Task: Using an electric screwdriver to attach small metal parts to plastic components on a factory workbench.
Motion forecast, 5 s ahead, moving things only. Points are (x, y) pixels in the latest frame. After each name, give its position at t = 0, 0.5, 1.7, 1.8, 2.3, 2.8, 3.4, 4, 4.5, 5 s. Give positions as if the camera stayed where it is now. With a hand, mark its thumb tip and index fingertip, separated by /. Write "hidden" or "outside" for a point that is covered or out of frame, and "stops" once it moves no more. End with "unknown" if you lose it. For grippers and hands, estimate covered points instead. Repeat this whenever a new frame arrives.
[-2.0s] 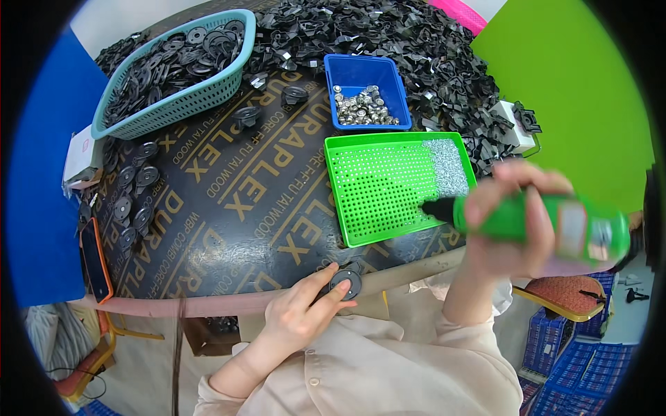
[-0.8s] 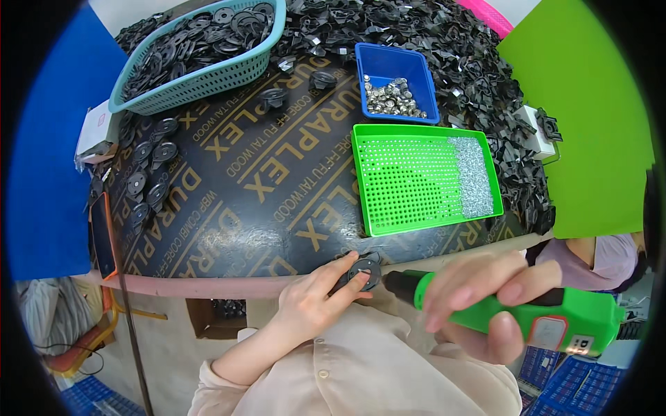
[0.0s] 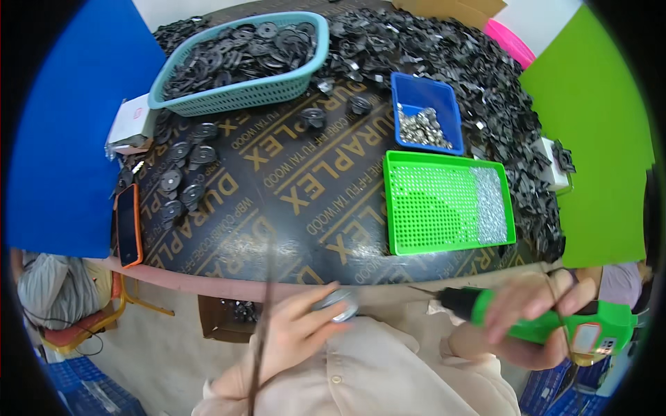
green electric screwdriver: (546, 319) (564, 294) (546, 197) (563, 212) (523, 314) (519, 320) (546, 204) (519, 325) (507, 323) (555, 286)
black round plastic component: (313, 118) (310, 109) (386, 284) (387, 284) stops
left hand: (347, 330)/(343, 297) (321, 145)/(324, 106) (379, 308)/(388, 286) (384, 306)/(390, 285) (384, 305)/(389, 291) (384, 303)/(388, 290) (380, 305)/(386, 293) (385, 305)/(388, 291) stops
right hand: (546, 344)/(564, 301) (573, 292)/(580, 263) (537, 172)/(535, 161) (545, 189)/(550, 176) (493, 321)/(518, 293) (483, 332)/(496, 301) (535, 180)/(539, 169) (497, 340)/(512, 307) (469, 329)/(492, 297) (553, 290)/(564, 254)

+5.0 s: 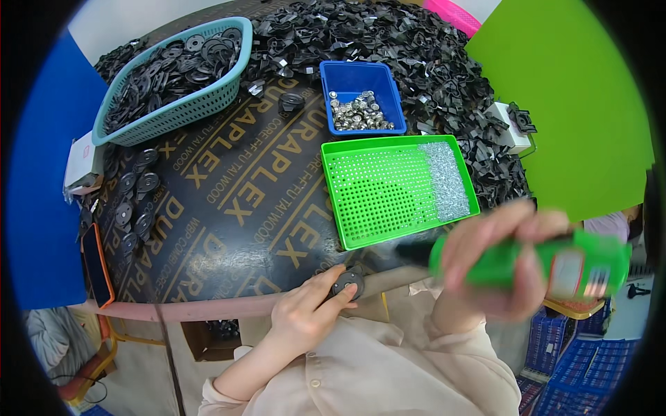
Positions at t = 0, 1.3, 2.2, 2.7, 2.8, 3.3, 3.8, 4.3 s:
green electric screwdriver: (522, 263) (485, 149) (473, 343) (538, 280) (534, 270) (500, 155) (490, 150) (488, 146)
black round plastic component: (291, 102) (291, 102) (291, 102) (291, 102) (291, 102) (284, 171) (349, 282) (349, 280)
left hand: (351, 300)/(349, 287) (350, 300)/(348, 285) (349, 298)/(350, 283) (218, 363)/(195, 322) (233, 280)/(227, 239) (285, 179)/(291, 166) (349, 302)/(350, 283) (354, 302)/(352, 282)
right hand: (520, 268)/(528, 225) (462, 125)/(459, 119) (421, 356)/(441, 328) (549, 281)/(551, 250) (543, 270)/(545, 239) (486, 132)/(484, 122) (470, 123)/(467, 117) (467, 122)/(464, 116)

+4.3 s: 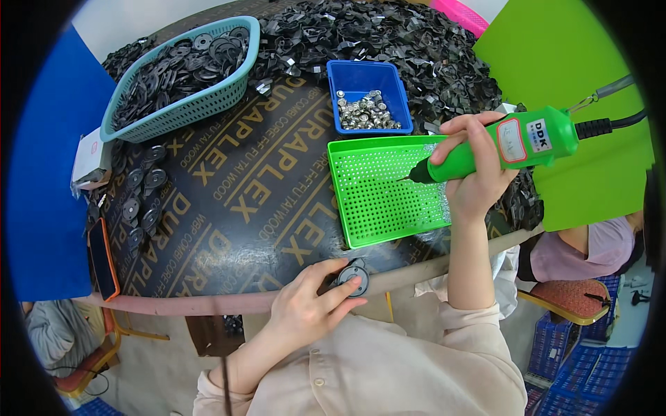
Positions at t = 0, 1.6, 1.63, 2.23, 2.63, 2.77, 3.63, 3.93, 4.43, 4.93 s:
green electric screwdriver: (494, 147) (483, 145) (481, 145) (474, 143) (520, 264) (498, 317) (467, 322) (479, 332) (479, 333) (466, 342)
right hand: (474, 122)/(471, 116) (457, 119)/(460, 108) (455, 120)/(458, 108) (468, 116)/(460, 102) (561, 253)/(554, 218) (515, 323)/(523, 294) (497, 329)/(493, 298) (486, 343)/(498, 310) (464, 342)/(480, 311) (421, 352)/(442, 327)

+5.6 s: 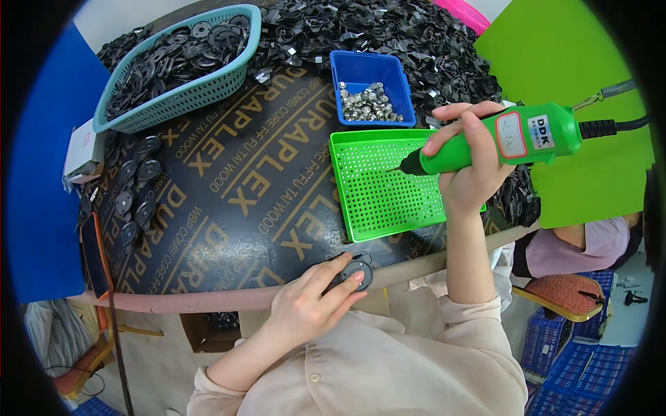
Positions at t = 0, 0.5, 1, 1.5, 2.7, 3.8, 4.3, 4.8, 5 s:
green electric screwdriver: (491, 140) (490, 140) (491, 140) (535, 259) (541, 271) (497, 142) (509, 155) (504, 290) (498, 304)
black round plastic component: (356, 275) (356, 275) (357, 275) (358, 274) (210, 347) hidden hidden hidden hidden
black round plastic component: (145, 212) (145, 212) (145, 212) (145, 212) (145, 212) (353, 279) (360, 278) stops
right hand: (470, 114)/(468, 107) (467, 113)/(470, 101) (465, 115)/(467, 105) (553, 254)/(554, 213) (558, 273)/(560, 243) (474, 116)/(471, 110) (494, 124)/(493, 113) (485, 300)/(501, 265) (473, 313)/(486, 283)

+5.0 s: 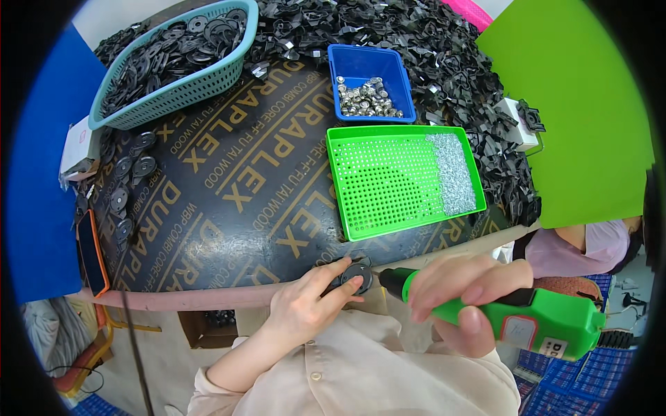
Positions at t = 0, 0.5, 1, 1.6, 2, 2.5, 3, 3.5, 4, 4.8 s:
green electric screwdriver: (495, 310) (501, 223) (522, 162) (514, 155) (513, 154) (510, 153) (508, 305) (483, 329) (539, 189) (521, 167)
right hand: (469, 319)/(484, 288) (495, 224)/(489, 193) (516, 139)/(520, 123) (497, 130)/(500, 119) (495, 128)/(499, 118) (491, 128)/(493, 118) (489, 316)/(511, 283) (414, 339)/(440, 315) (541, 168)/(541, 151) (505, 140)/(507, 128)

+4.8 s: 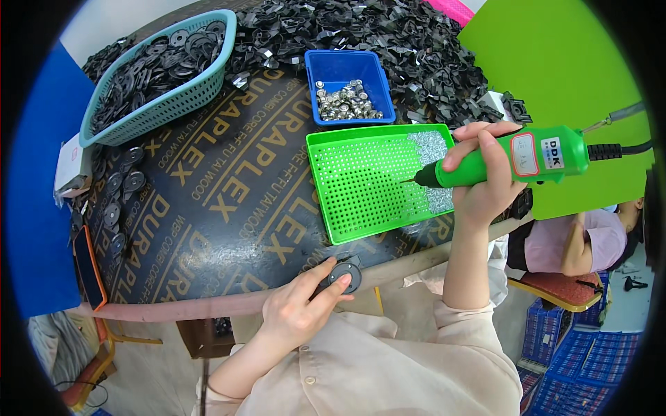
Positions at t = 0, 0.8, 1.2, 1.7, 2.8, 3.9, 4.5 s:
green electric screwdriver: (505, 159) (482, 325) (475, 330) (465, 318) (524, 282) (503, 155) (531, 188)
black round plastic component: (133, 181) (133, 181) (133, 181) (133, 181) (133, 181) (335, 280) (349, 274)
left hand: (344, 293)/(345, 277) (345, 291)/(346, 273) (347, 291)/(345, 275) (347, 289)/(344, 277) (140, 261)/(138, 236) (332, 301)/(339, 280) (352, 294)/(352, 273)
right hand: (486, 133)/(488, 120) (447, 331)/(467, 304) (429, 349)/(455, 320) (405, 318)/(442, 286) (534, 284)/(541, 253) (483, 133)/(486, 116) (530, 164)/(531, 136)

